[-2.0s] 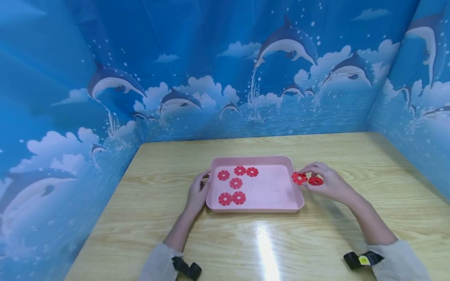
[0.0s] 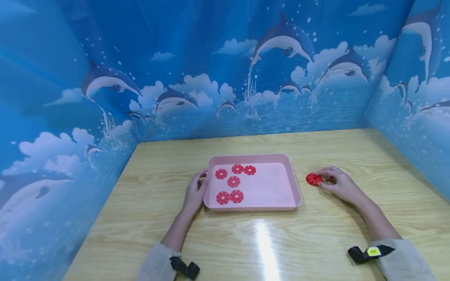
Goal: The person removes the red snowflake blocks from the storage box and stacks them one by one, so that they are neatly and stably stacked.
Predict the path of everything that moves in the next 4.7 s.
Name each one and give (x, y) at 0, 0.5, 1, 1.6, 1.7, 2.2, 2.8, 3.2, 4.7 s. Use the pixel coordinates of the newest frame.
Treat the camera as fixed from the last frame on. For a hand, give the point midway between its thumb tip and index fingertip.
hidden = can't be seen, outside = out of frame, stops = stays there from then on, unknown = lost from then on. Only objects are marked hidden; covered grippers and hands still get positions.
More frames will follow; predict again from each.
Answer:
right hand: (316, 178) (316, 179) (316, 179) (315, 179) (315, 178) (305, 173) (263, 171) (251, 169) (250, 169)

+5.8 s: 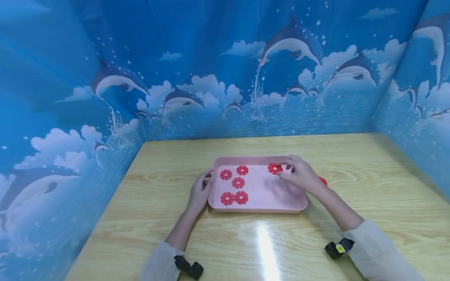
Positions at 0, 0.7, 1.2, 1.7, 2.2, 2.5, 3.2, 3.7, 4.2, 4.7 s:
red snowflake block: (275, 169) (298, 169) (311, 172) (319, 176) (320, 180) stops
right hand: (277, 170) (301, 173) (314, 174) (322, 178) (323, 181) (323, 182) (322, 182) (322, 182) (322, 182) (314, 179)

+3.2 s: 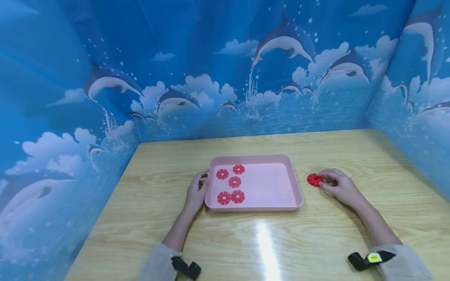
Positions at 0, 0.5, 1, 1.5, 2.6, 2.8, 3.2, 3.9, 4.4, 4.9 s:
red snowflake block: (238, 197) (238, 197) (238, 197) (238, 197) (238, 197) (238, 197) (238, 197) (239, 197) (246, 189) (265, 182)
right hand: (318, 179) (317, 179) (317, 179) (310, 176) (238, 191) (237, 195) (237, 198) (238, 197) (248, 191) (267, 183)

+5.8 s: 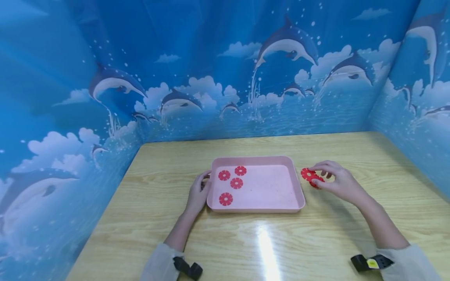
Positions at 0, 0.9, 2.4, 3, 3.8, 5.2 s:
red snowflake block: (309, 174) (318, 179) stops
right hand: (310, 176) (323, 179) (321, 181) (321, 181) (299, 173) (238, 183)

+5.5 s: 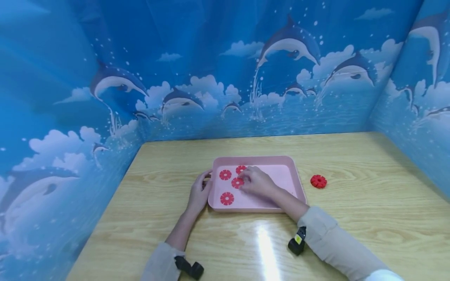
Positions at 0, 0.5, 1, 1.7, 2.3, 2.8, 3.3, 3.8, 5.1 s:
red snowflake block: (238, 183) (237, 183) (243, 180) (266, 173) (288, 170) (306, 169) (318, 171) (320, 177) (319, 180)
right hand: (238, 183) (238, 184) (244, 182) (266, 175) (290, 171) (308, 171) (320, 172) (323, 177) (323, 180)

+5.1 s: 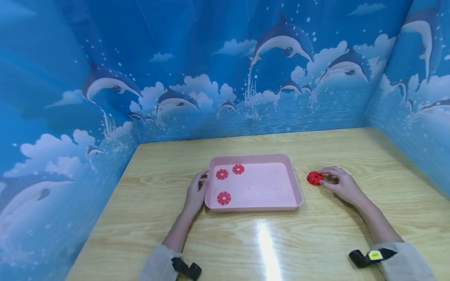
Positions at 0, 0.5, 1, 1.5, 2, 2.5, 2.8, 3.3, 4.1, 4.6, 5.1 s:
red snowflake block: (224, 198) (224, 198) (224, 198) (224, 198) (224, 198) (224, 198) (224, 198) (224, 198) (227, 197) (237, 189) (249, 184)
right hand: (319, 177) (319, 177) (316, 174) (282, 172) (241, 181) (226, 195) (226, 197) (226, 198) (228, 198) (240, 190) (253, 184)

